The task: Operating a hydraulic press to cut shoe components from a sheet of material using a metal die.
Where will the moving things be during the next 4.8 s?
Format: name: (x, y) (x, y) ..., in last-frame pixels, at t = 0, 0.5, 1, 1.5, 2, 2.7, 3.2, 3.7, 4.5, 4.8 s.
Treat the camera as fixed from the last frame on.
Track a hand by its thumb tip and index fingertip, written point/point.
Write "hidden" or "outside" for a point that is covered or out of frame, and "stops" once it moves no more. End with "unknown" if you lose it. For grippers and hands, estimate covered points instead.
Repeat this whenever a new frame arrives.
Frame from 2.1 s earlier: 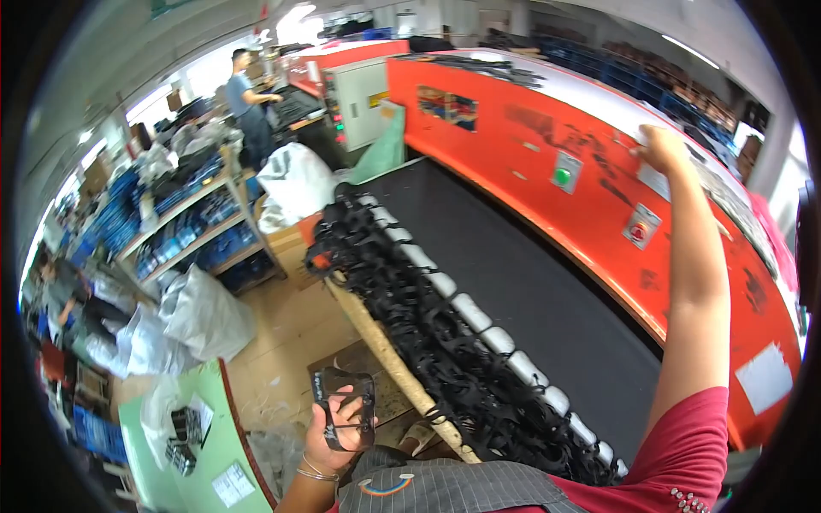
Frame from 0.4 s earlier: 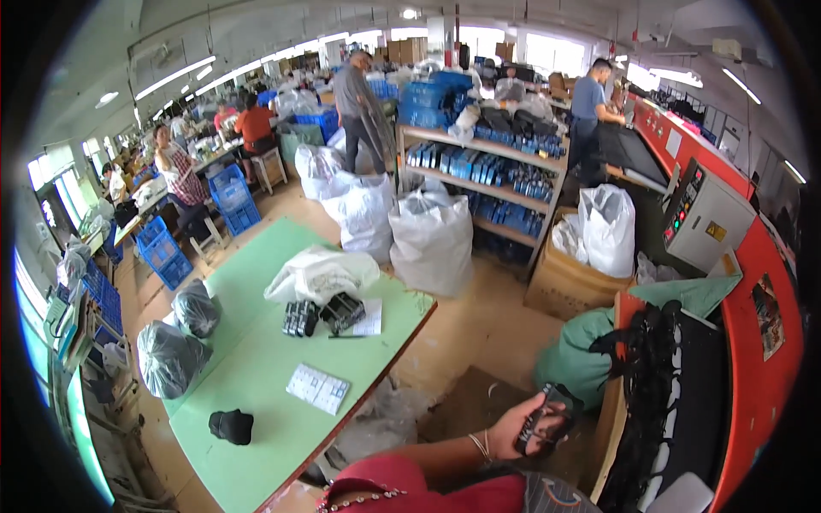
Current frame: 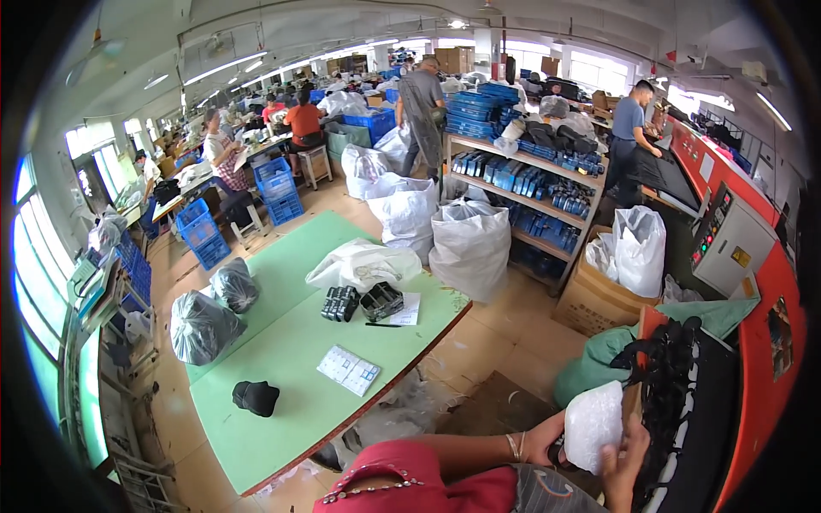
metal cutting die: (559, 449) (567, 436) (562, 416) (559, 388) (548, 391) (557, 389) (550, 362) (559, 355) (724, 321) (711, 394)
white wax block: (594, 426) (602, 404) (584, 423) (567, 426) (567, 420) (590, 383) (567, 389) (574, 370) hidden hidden
left hand: (568, 454)/(592, 415) (579, 433)/(590, 411) (569, 390)/(598, 406) (552, 377)/(582, 391) (540, 367)/(567, 380) (551, 358)/(574, 368) (549, 339)/(574, 354) (559, 330)/(581, 345) (729, 315)/(731, 313) (694, 397)/(714, 397)
right hand: (600, 454)/(628, 422) (582, 441)/(609, 407) (569, 462)/(600, 421) (555, 467)/(581, 425) (559, 456)/(582, 417) (583, 415)/(599, 385) (559, 428)/(580, 387) (560, 409)/(582, 370) unknown

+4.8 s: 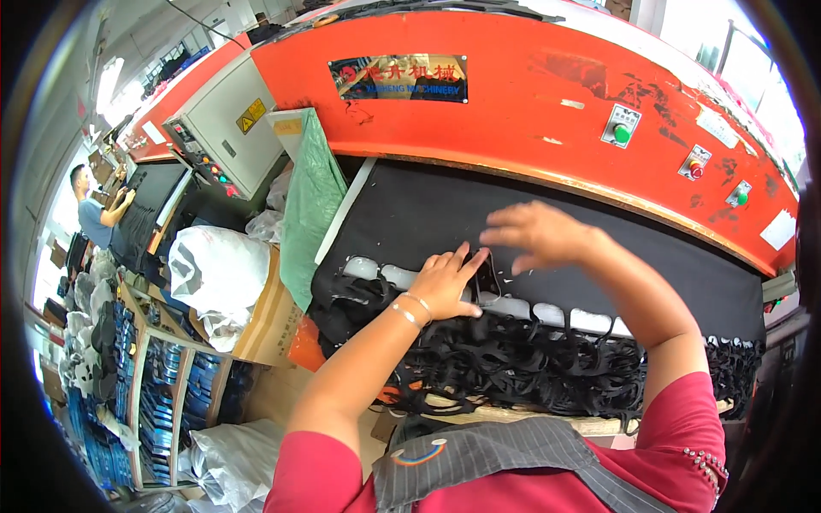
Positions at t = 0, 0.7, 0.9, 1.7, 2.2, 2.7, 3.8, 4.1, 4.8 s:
metal cutting die: (482, 280) (372, 209) (368, 217) (379, 209) hidden hidden (369, 236) stops
sliding press bed with black sheet: (532, 301) (532, 301) (532, 301) (515, 292) (513, 259) (520, 281) (532, 312) stops
left hand: (478, 311)/(483, 259) (347, 247)/(344, 235) (345, 246)/(344, 232) (366, 220)/(362, 208) (681, 270)/(674, 267) (525, 307)/(510, 312) (348, 286)/(336, 263) (352, 287)/(343, 265) (364, 259)/(359, 254)
right hand: (520, 264)/(487, 233) (373, 244)/(396, 219) (373, 250)/(390, 223) (464, 251)/(483, 206) (791, 246)/(793, 248) (787, 233)/(787, 244) (359, 274)/(380, 242) (366, 275)/(380, 244) (372, 271)/(378, 249)

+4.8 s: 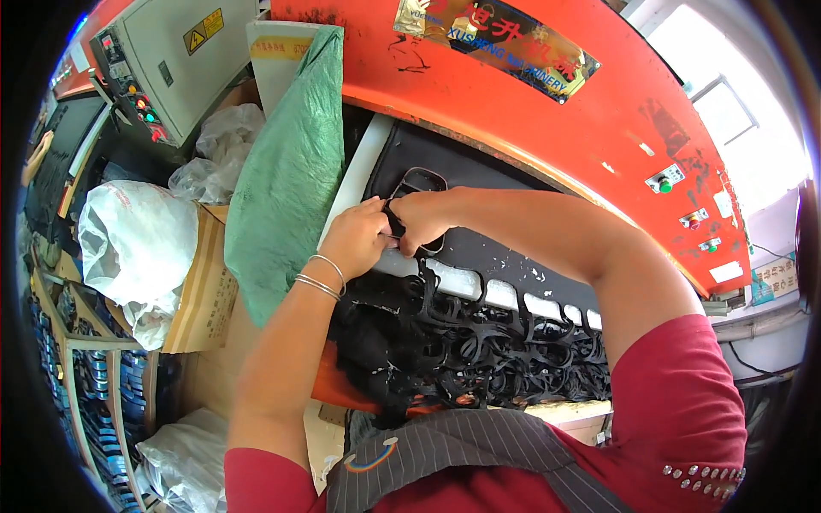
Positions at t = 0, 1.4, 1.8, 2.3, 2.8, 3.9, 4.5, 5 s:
metal cutting die: (418, 209) (548, 232) (566, 238) (551, 235) (480, 228) hidden hidden (542, 225)
black cut fabric piece stack: hidden (415, 200) (411, 201) (460, 332) (496, 373) (501, 334) stops
sliding press bed with black sheet: (507, 289) (507, 289) (507, 289) (507, 289) (507, 289) (507, 289) (527, 284) (521, 274)
left hand: (389, 242)/(382, 235) (426, 210)/(397, 187) (420, 212)/(388, 185) (489, 350)/(457, 311) (507, 371)/(489, 343) (693, 290)/(683, 284) (569, 379)/(554, 380) (565, 371)/(550, 373)
right hand: (409, 262)/(400, 225) (568, 259)/(550, 248) (533, 265)/(547, 236) (536, 277)/(547, 246) (470, 277)/(487, 241) (739, 293)/(738, 301) (769, 318)/(778, 305) (578, 235)/(575, 216)

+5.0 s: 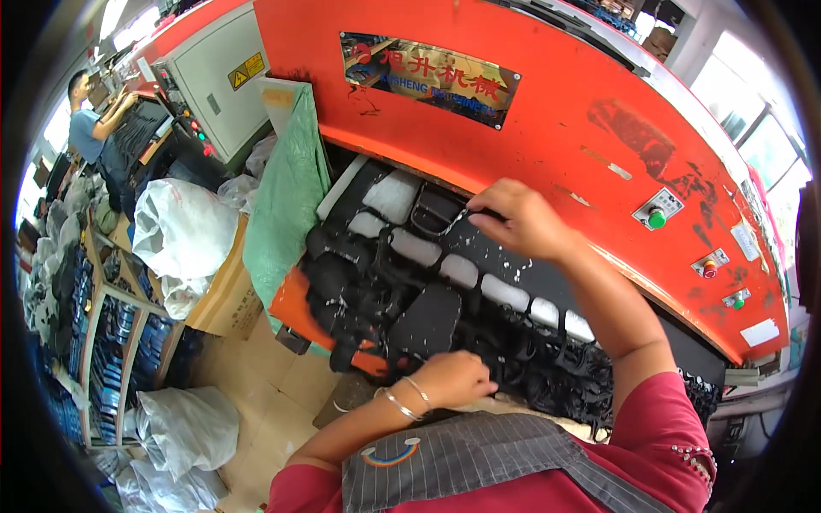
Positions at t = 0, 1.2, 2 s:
metal cutting die: (437, 212) (441, 213) (471, 188)
sliding press bed with black sheet: (500, 301) (491, 283) (491, 283)
left hand: (491, 384)/(478, 384) (434, 246)/(428, 242) (438, 243)/(434, 220)
right hand: (480, 225)/(473, 207) (422, 236)/(423, 229) (485, 177)/(483, 162)

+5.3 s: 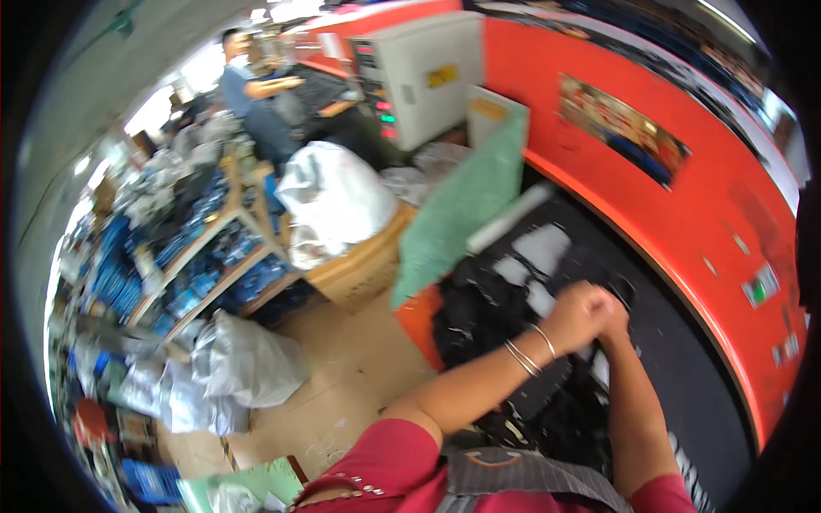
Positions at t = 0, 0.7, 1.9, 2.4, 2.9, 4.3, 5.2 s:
metal cutting die: (616, 298) (642, 316) (629, 330) hidden hidden (657, 313) (655, 346)
sliding press bed with black sheet: (584, 372) (584, 372) (613, 389) (663, 395) (625, 397) (592, 389) (592, 389)
left hand: (606, 308)/(601, 306) (596, 318)/(604, 304) (613, 323)/(619, 312) (740, 374)/(727, 374) (604, 424)/(590, 422) (614, 354)/(620, 320) (610, 354)/(622, 346)
right hand: (582, 302)/(588, 303) (642, 349)/(648, 329) (657, 392)/(691, 358) unknown

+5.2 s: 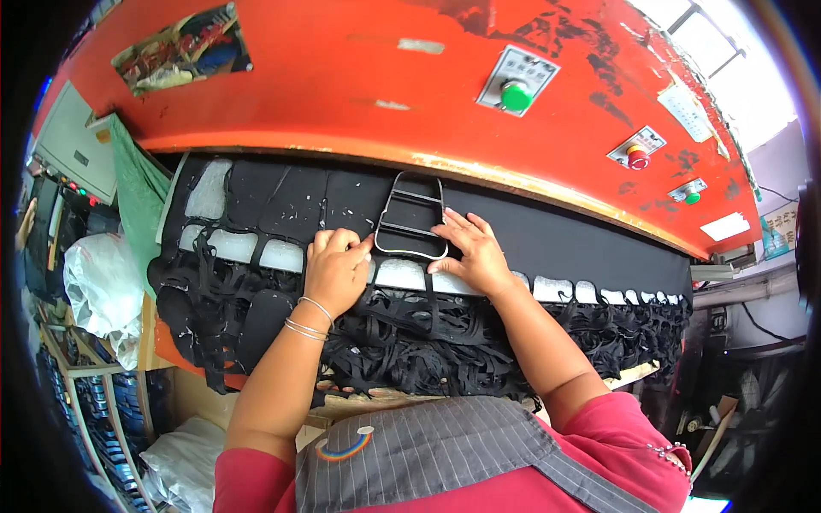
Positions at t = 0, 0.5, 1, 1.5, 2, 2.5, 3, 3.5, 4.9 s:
metal cutting die: (412, 217) (412, 209) (413, 202) (413, 194) (423, 177) (474, 146) (474, 182) (492, 178) (492, 178)
sliding press bed with black sheet: (410, 276) (410, 276) (435, 280) (424, 266) (428, 219) (428, 219) (428, 219) (478, 235) (511, 244)
left hand: (363, 260)/(372, 242) (581, 179)/(556, 185) (422, 350)/(406, 351) (413, 350)/(398, 350) (382, 171)/(382, 166) (428, 203)/(428, 184) (435, 226)/(443, 203) (438, 218)/(441, 199) (498, 309)/(474, 313)
right hand: (431, 275)/(438, 229) (729, 211)/(736, 214) (477, 369)/(486, 336) (443, 366)/(451, 347) (385, 194)/(408, 190) (487, 180)/(489, 167) (470, 230)/(484, 195) (499, 221)/(517, 176) (556, 330)/(545, 305)

